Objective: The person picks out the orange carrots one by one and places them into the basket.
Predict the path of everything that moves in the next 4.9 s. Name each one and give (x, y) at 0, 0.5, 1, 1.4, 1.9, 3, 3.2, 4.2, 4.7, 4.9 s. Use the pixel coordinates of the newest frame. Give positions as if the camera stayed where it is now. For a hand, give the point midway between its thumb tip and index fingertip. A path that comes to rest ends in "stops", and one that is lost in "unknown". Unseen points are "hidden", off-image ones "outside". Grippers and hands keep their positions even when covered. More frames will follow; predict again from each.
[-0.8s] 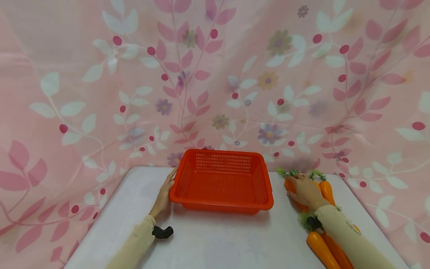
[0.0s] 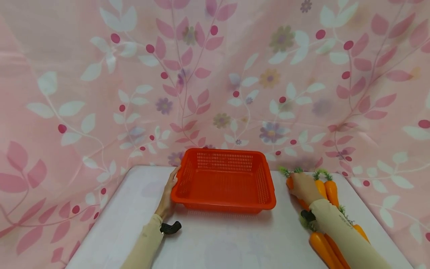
orange toy carrot: (297, 194) (297, 193) (296, 193) (292, 190) (283, 177) (249, 167) (244, 168) (223, 171) (212, 174) (208, 175)
right hand: (291, 187) (293, 188) (291, 187) (284, 183) (280, 165) (250, 156) (247, 157) (225, 160) (213, 164) (210, 166)

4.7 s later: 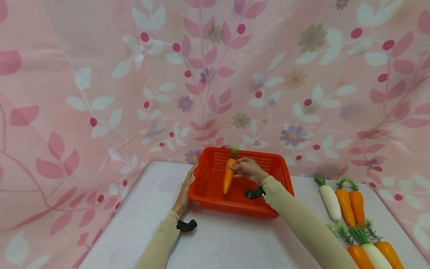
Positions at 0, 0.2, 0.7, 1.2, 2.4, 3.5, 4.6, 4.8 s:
orange toy carrot: (229, 175) (226, 176) (218, 181) (214, 182) stops
right hand: (230, 164) (227, 166) (220, 171) (217, 174) (212, 176) (229, 170) (291, 187) (304, 197)

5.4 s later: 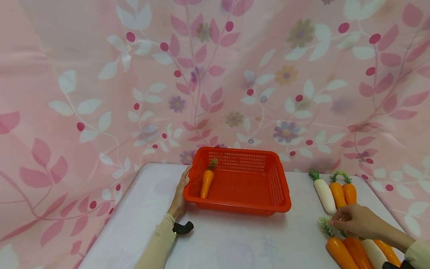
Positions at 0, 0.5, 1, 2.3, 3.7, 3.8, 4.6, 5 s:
orange toy carrot: (341, 254) (341, 254) (339, 256) (329, 249) (305, 197) (300, 193) (271, 175) (258, 173)
right hand: (330, 224) (337, 245) (333, 252) (321, 239) (303, 180) (298, 175) (273, 160) (261, 158)

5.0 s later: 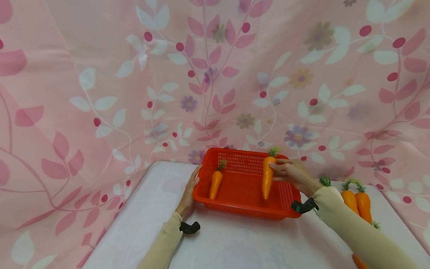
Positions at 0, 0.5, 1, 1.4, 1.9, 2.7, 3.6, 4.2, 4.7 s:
orange toy carrot: (268, 176) (255, 175) (243, 178) (238, 181) (236, 182) (230, 183) (225, 185) stops
right hand: (271, 161) (258, 162) (244, 165) (239, 169) (235, 172) (229, 175) (227, 177) stops

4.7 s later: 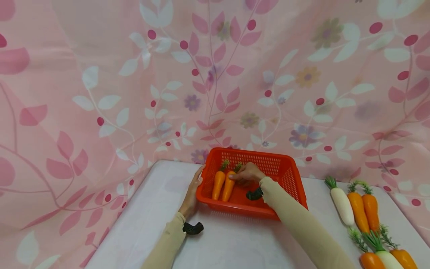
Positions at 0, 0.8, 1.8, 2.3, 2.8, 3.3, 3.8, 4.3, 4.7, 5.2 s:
right hand: (232, 179) (244, 179) (306, 187) (343, 210) (362, 237) (368, 255) unknown

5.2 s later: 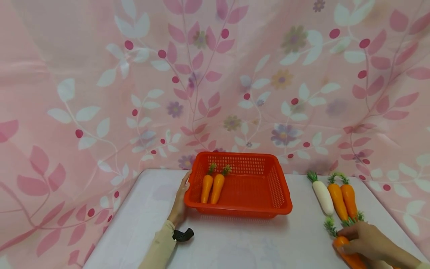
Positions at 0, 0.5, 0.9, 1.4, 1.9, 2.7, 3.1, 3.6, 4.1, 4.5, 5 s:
dark orange toy carrot: (349, 253) (341, 247) (330, 243) (319, 227) (307, 198) (283, 181) (272, 177) (261, 178) (250, 180) (243, 183) (235, 186)
right hand: (338, 245) (330, 234) (321, 226) (313, 205) (304, 179) (282, 163) (273, 160) (262, 162) (252, 164) (245, 168) (236, 174)

